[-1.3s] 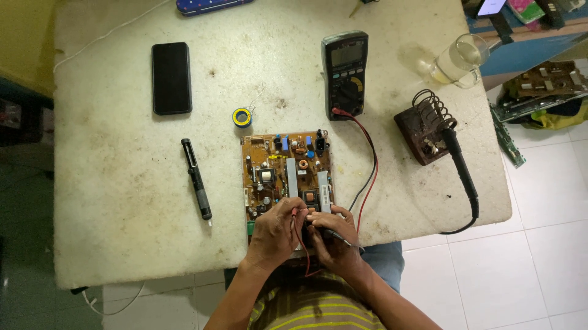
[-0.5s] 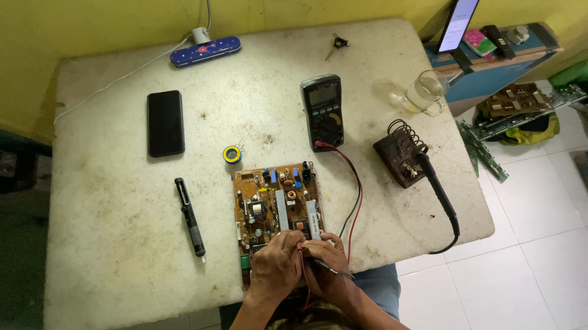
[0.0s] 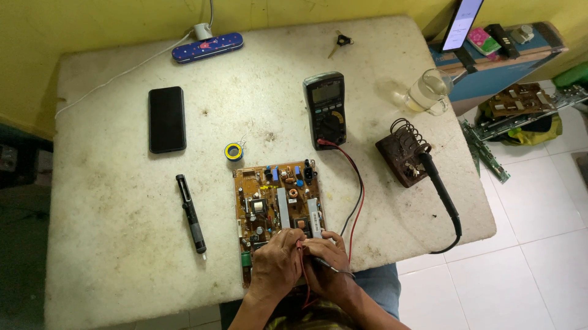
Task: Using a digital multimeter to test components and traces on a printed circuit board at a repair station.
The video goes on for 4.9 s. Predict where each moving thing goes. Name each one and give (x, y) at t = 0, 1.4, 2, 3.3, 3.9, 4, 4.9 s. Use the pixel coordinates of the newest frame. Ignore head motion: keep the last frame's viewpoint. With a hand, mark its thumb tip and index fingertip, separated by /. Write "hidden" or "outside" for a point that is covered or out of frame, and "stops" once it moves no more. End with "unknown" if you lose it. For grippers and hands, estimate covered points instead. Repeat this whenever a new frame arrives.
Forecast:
red multimeter probe: (300, 243) (286, 255) (287, 256) (276, 239) (285, 219) stops
black multimeter probe: (322, 262) (327, 247) (325, 248) (337, 224) (324, 208) (322, 208) (319, 205)
left hand: (301, 241)/(302, 237) (295, 254)/(295, 248) (297, 256)/(295, 247) (286, 237)/(285, 231) (297, 216)/(295, 216) stops
right hand: (302, 256)/(299, 252) (311, 251)/(312, 244) (310, 253)/(310, 246) (319, 227)/(323, 221) (308, 208)/(308, 207) stops

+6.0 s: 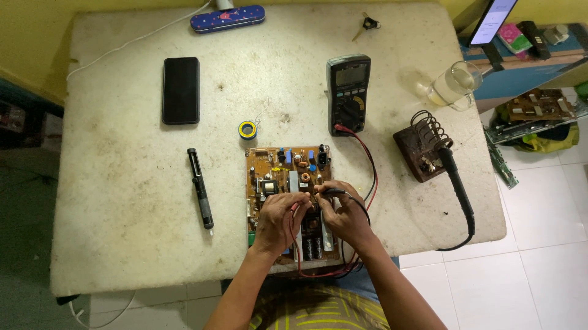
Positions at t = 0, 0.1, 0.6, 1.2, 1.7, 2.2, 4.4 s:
red multimeter probe: (298, 205) (298, 205) (298, 204) (298, 196) (302, 198) (305, 199) (379, 197)
black multimeter probe: (333, 192) (333, 192) (337, 187) (343, 176) (339, 169) (332, 169) (386, 198)
left hand: (308, 203)/(309, 203) (308, 203)/(309, 203) (310, 202)/(308, 203) (309, 193)/(310, 188) (315, 196)/(317, 192) (316, 197)/(318, 192) (241, 248)/(241, 233)
right hand: (319, 193)/(319, 190) (318, 193)/(318, 190) (318, 190)/(319, 188) (334, 173)/(334, 172) (329, 168)/(329, 168) (321, 168)/(322, 168) (473, 100)/(462, 105)

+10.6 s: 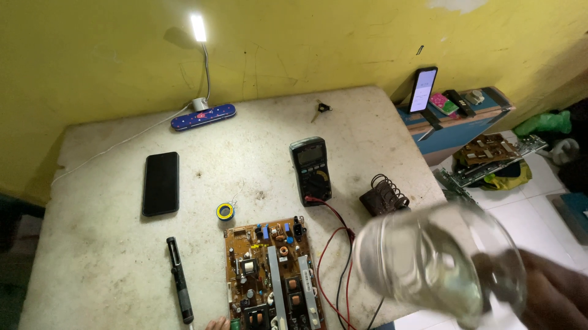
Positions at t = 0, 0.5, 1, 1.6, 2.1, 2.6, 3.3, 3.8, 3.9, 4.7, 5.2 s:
printed circuit board: (273, 280) (273, 280) (273, 280) (273, 280) (273, 280) (273, 280) (271, 289) (274, 285) (273, 286) outside (281, 293)
clear glass mug: (436, 261) (390, 135) (382, 143) stops
right hand: (506, 300)/(459, 283) (407, 140)/(403, 155) (397, 150)/(390, 162) (402, 309)/(403, 300) (349, 324)/(338, 309) outside/(328, 310) outside/(311, 312) outside/(311, 315) outside/(311, 315) (336, 302)/(344, 292) (296, 229)/(302, 222)

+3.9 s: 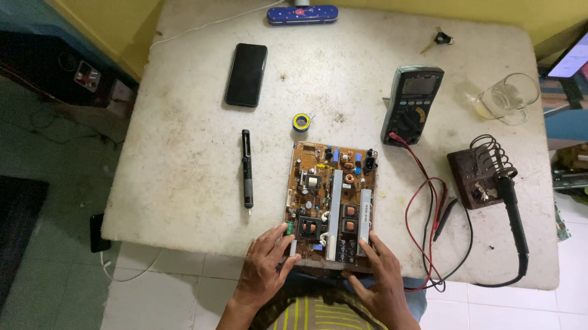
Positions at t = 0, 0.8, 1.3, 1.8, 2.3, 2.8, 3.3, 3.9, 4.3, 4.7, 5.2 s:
printed circuit board: (331, 204) (350, 238) (340, 212) (337, 210) (339, 195) (336, 184) stops
left hand: (296, 259)/(294, 235) (313, 241)/(307, 210) (306, 167)/(302, 181) (297, 235)/(283, 204) (315, 253)/(289, 198) (307, 254)/(285, 208) (313, 258)/(284, 205) stops
right hand: (349, 275)/(361, 241) (420, 233)/(432, 228) (382, 155)/(390, 150) (379, 260)/(389, 236) (359, 257)/(387, 226) (368, 249)/(389, 220) (359, 254)/(397, 218) (358, 250)/(384, 216) (359, 252)/(388, 217) stops

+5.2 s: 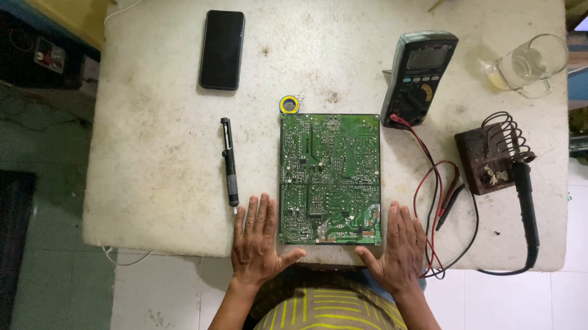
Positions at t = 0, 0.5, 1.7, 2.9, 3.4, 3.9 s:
black multimeter probe: (449, 206) (449, 206) (458, 195) (373, 149) (362, 141) (364, 141)
right hand: (358, 249)/(390, 209) (325, 199)/(339, 163) (440, 207)/(450, 189) (366, 150)/(366, 145) (355, 140)/(358, 138) (353, 143)/(355, 141)

